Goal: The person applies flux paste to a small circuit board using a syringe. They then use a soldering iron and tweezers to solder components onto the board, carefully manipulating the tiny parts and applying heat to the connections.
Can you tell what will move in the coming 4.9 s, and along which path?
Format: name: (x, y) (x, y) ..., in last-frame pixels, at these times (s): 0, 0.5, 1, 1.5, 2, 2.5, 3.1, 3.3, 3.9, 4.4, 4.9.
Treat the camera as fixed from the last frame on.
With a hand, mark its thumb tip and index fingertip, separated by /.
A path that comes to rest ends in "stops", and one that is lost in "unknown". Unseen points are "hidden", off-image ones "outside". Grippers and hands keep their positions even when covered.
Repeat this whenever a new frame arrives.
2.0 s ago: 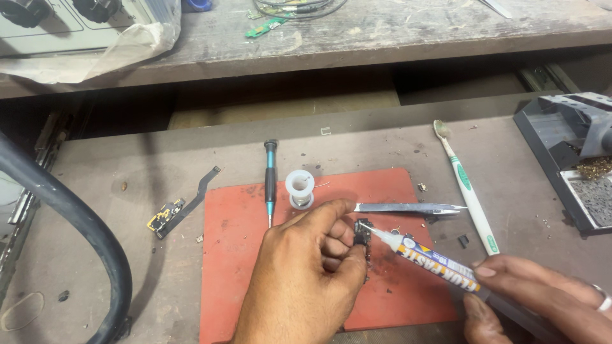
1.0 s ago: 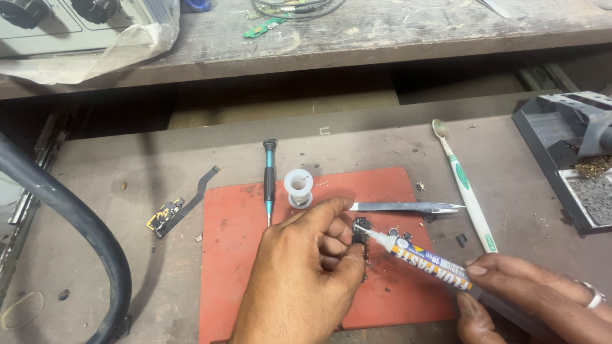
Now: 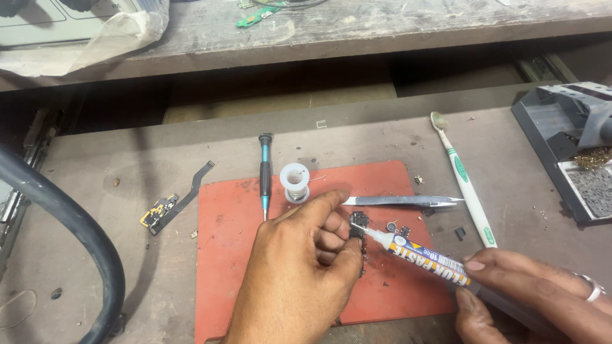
flux paste syringe: (453, 272) (454, 274) (455, 273) (475, 274) (469, 279) stops
right hand: (463, 285)/(474, 259) (465, 289)/(475, 268) (465, 288)/(477, 269) (484, 290)/(502, 268) (481, 298)/(490, 272) (479, 295)/(491, 264) (480, 296)/(491, 272) (478, 294)/(493, 276) (475, 301)/(485, 276) (478, 291)/(491, 273) (475, 292)/(488, 271)

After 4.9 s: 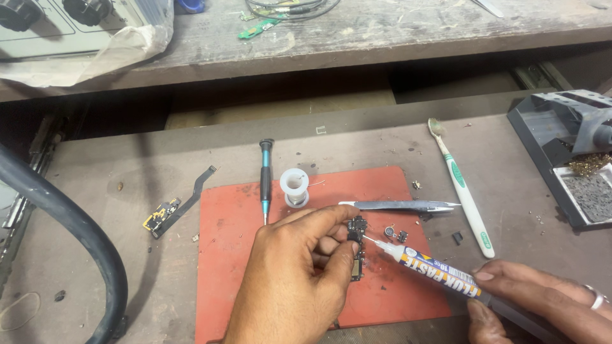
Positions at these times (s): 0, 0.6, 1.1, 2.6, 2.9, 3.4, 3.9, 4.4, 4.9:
flux paste syringe: (464, 284) (473, 290) (471, 298) (472, 297) (469, 298) (470, 298) (475, 301) stops
right hand: (473, 296)/(485, 276) (484, 301)/(495, 280) (477, 302)/(491, 288) (478, 308)/(494, 291) (475, 305)/(490, 289) (477, 307)/(490, 289) (480, 304)/(496, 282) (485, 314)/(494, 289) (489, 312)/(493, 287)

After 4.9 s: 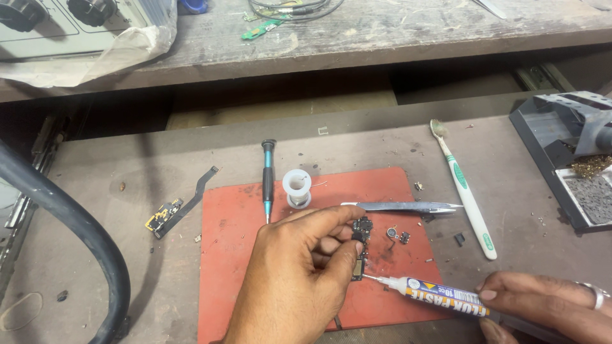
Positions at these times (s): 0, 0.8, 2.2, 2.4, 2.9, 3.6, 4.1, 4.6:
flux paste syringe: (472, 304) (476, 306) (476, 305) (476, 305) (480, 305) (477, 304) (481, 292) (482, 241)
narrow circuit board with gold pad: (361, 249) (358, 247) (357, 246) (357, 247) (357, 245) (358, 247) (362, 245) (370, 234)
right hand: (489, 312)/(494, 288) (480, 309)/(494, 291) (500, 324)/(499, 294) (488, 317)/(497, 289) (485, 310)/(501, 285) (492, 319)/(499, 292) (493, 305)/(504, 284) (496, 274)/(504, 251)

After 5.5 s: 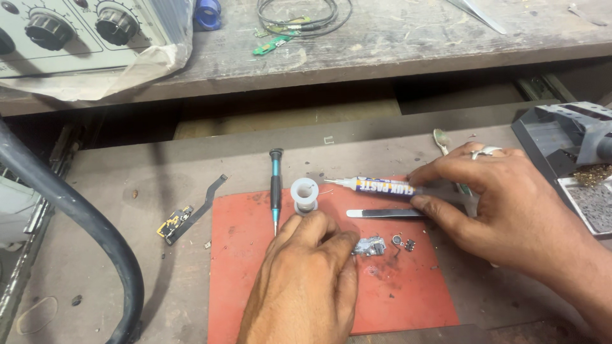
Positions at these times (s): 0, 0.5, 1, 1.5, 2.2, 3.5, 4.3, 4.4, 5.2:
blue-handled soldering iron: (607, 146) (607, 146) (607, 146) (607, 146) outside outside outside outside outside
left hand: (349, 261)/(354, 237) (350, 250)/(358, 227) (378, 235)/(391, 199) outside outside outside outside outside outside
right hand: (417, 202)/(416, 182) (449, 214)/(449, 197) (549, 221)/(567, 216) outside outside outside outside outside outside

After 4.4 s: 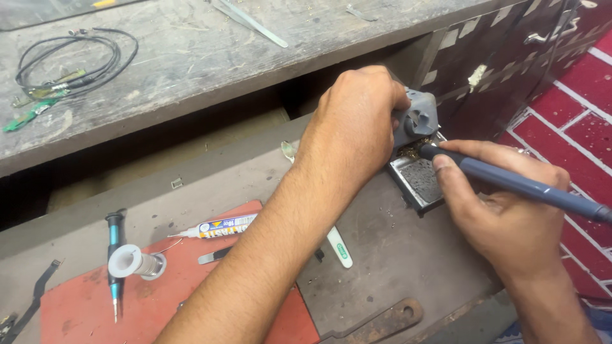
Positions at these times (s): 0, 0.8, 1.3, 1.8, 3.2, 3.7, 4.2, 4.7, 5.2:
blue-handled soldering iron: (502, 179) (505, 184) (508, 184) (506, 173) (479, 222) (418, 252) (403, 252) (389, 252) (368, 263)
metal tweezers: (217, 254) (217, 254) (217, 254) (217, 254) (217, 254) (217, 254) (258, 253) (196, 269) outside
left hand: (387, 116)/(404, 103) (389, 112)/(407, 98) (390, 114)/(406, 99) (384, 116)/(404, 100) (318, 172)/(327, 155) (215, 268)/(231, 247) (222, 279)/(232, 264) (159, 303)/(172, 279) outside
right hand: (442, 159)/(448, 140) (443, 164)/(444, 147) (447, 160)/(451, 141) (448, 152)/(452, 134) (496, 216)/(469, 206) (399, 248)/(385, 246) (392, 236)/(382, 243) (384, 238)/(369, 244) (357, 254)/(347, 251)

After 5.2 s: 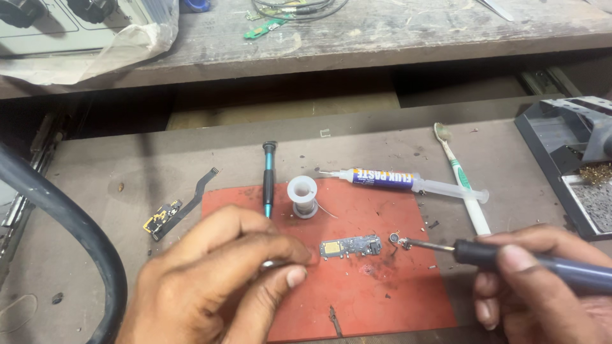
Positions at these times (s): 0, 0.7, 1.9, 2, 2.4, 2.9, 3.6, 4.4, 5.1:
blue-handled soldering iron: (540, 267) (509, 278) (513, 238) (513, 238) (514, 237) (513, 237) (514, 237) (517, 238) (525, 236)
metal tweezers: (275, 263) (271, 250) (315, 206) (321, 210) (324, 232) (327, 232) (327, 229) (319, 208) (357, 194)
white solder wire spool: (303, 196) (303, 196) (330, 210) (340, 215) (337, 225) (336, 224) (335, 222) (325, 213) hidden
left hand: (293, 267)/(300, 254) (297, 262)/(293, 239) (319, 222)/(326, 182) (328, 229)/(341, 184) (330, 245)/(333, 200) (329, 244)/(334, 200) (330, 242)/(333, 200) (319, 231)/(331, 184) (354, 225)/(371, 210)
right hand: (512, 255)/(491, 249) (461, 261)/(449, 246) (450, 224)/(440, 232) (450, 226)/(438, 235) (453, 226)/(443, 231) (450, 225)/(440, 232) (450, 224)/(440, 231) (452, 225)/(443, 234) (460, 223)/(450, 229)

